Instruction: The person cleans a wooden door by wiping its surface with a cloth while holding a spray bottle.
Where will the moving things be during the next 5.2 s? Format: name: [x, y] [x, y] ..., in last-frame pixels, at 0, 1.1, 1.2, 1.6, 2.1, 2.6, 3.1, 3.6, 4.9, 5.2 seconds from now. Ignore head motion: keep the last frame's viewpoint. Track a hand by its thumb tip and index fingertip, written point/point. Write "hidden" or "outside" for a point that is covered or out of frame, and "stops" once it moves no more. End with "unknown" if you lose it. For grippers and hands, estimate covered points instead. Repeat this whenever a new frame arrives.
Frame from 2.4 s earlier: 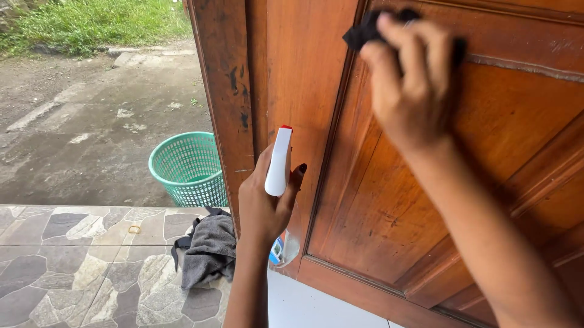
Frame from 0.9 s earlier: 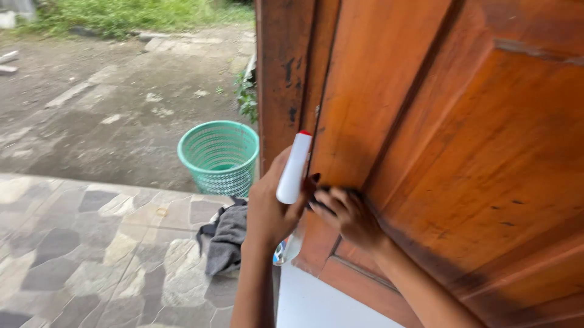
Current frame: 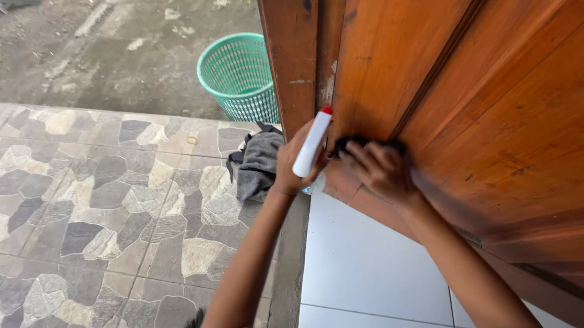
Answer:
spray bottle with white head and red nozzle: [311, 153] [402, 132] [422, 133] [433, 89] [493, 149] [567, 165] outside outside outside outside
black cleaning cloth: [360, 148] [434, 107] [433, 174] [578, 59] [533, 147] [546, 191] outside outside hidden outside
left hand: [325, 149]/[317, 119] [422, 113]/[418, 71] [449, 115]/[446, 71] [466, 74]/[469, 31] [538, 126]/[533, 84] outside outside outside outside outside
right hand: [351, 165]/[346, 155] [441, 126]/[435, 113] [423, 179]/[420, 168] [533, 100]/[537, 93] [515, 173]/[516, 158] [545, 202]/[538, 199] outside outside unknown

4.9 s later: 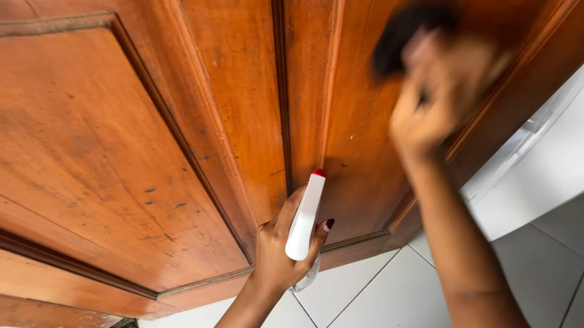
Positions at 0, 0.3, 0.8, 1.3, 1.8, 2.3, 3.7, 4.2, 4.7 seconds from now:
spray bottle with white head and red nozzle: [306, 230] [330, 231] [401, 212] [429, 206] [462, 180] [539, 115] [453, 198] [435, 232] [421, 250]
black cleaning cloth: [409, 38] [380, 212] [416, 200] [535, 64] outside [568, 94] outside [431, 198] [446, 203]
left hand: [326, 223]/[308, 186] [350, 223]/[334, 187] [415, 203]/[403, 162] [443, 200]/[433, 162] [476, 176]/[469, 136] [580, 98]/[556, 62] [469, 198]/[456, 163] [448, 237]/[438, 206] [428, 253]/[424, 225]
right hand: [401, 95]/[415, 85] [373, 218]/[369, 218] [419, 208]/[414, 202] [524, 85]/[534, 75] outside [564, 103]/outside outside [433, 200]/[429, 198] [444, 205]/[454, 206]

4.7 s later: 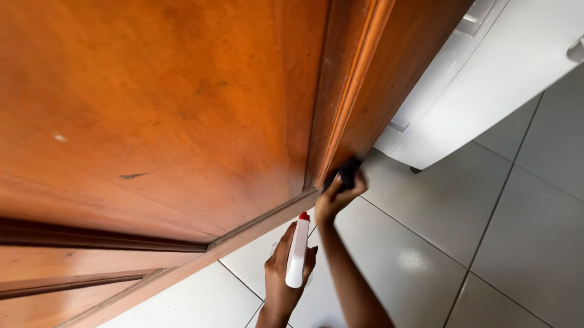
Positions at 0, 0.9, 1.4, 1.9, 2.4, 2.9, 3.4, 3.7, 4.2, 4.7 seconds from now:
spray bottle with white head and red nozzle: [297, 253] [278, 259] [264, 279] [247, 294] [211, 320] outside outside outside outside outside
black cleaning cloth: [344, 174] [321, 197] [297, 235] [277, 234] [264, 222] [191, 275] [189, 299] outside outside [119, 325]
left hand: [309, 250]/[297, 224] [287, 258]/[270, 240] [269, 273]/[256, 261] [254, 289]/[239, 273] [218, 311]/[199, 300] outside outside outside outside outside
right hand: [341, 177]/[354, 175] [322, 200]/[328, 195] [298, 238]/[300, 231] [272, 240]/[275, 238] [242, 247]/[248, 235] [188, 287]/[185, 287] [203, 291]/[185, 296] [12, 314]/outside outside outside

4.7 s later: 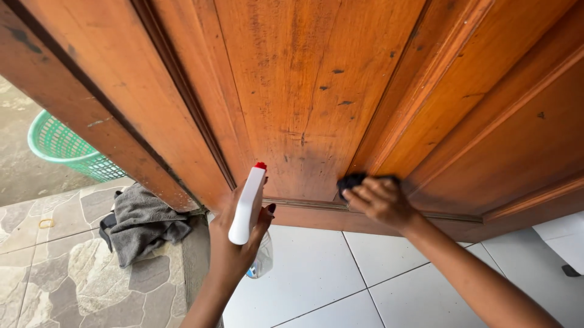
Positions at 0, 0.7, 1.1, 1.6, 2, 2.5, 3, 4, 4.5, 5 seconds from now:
spray bottle with white head and red nozzle: [251, 217] [233, 224] [216, 226] [198, 229] [182, 243] [169, 246] [148, 245] [118, 255] [110, 259] [114, 256]
black cleaning cloth: [358, 185] [298, 184] [254, 140] [259, 9] [254, 159] [219, 177] [148, 145] [92, 72] [142, 159] [108, 108]
left hand: [268, 212]/[258, 178] [251, 216]/[237, 186] [234, 216]/[218, 186] [216, 218]/[197, 190] [201, 227]/[180, 201] [187, 228]/[166, 203] [165, 229]/[142, 208] [133, 235]/[108, 216] [125, 240]/[99, 221] [129, 237]/[103, 218]
right hand: [352, 195]/[345, 189] [291, 198]/[282, 195] [273, 159]/[257, 151] [245, 60]/[233, 60] [262, 169]/[254, 168] [212, 190]/[200, 186] [157, 160]/[150, 161] [91, 99]/[80, 99] [110, 185]/[102, 182] [109, 135]/[72, 120]

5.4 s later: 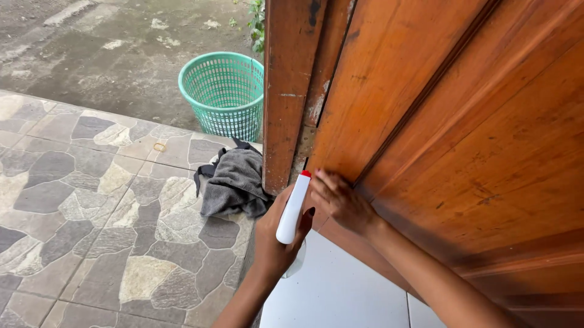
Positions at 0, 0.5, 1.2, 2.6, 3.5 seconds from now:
spray bottle with white head and red nozzle: [293, 220] [286, 208] [283, 208] [321, 232] [371, 254]
black cleaning cloth: [336, 179] [316, 171] [311, 204] [339, 211] [437, 225]
left hand: [311, 209]/[299, 181] [302, 199]/[292, 173] [296, 203]/[287, 177] [333, 231]/[323, 210] [391, 244]/[381, 216]
right hand: [323, 193]/[313, 184] [305, 184]/[302, 178] [308, 216]/[304, 209] [342, 228]/[337, 218] [434, 238]/[425, 228]

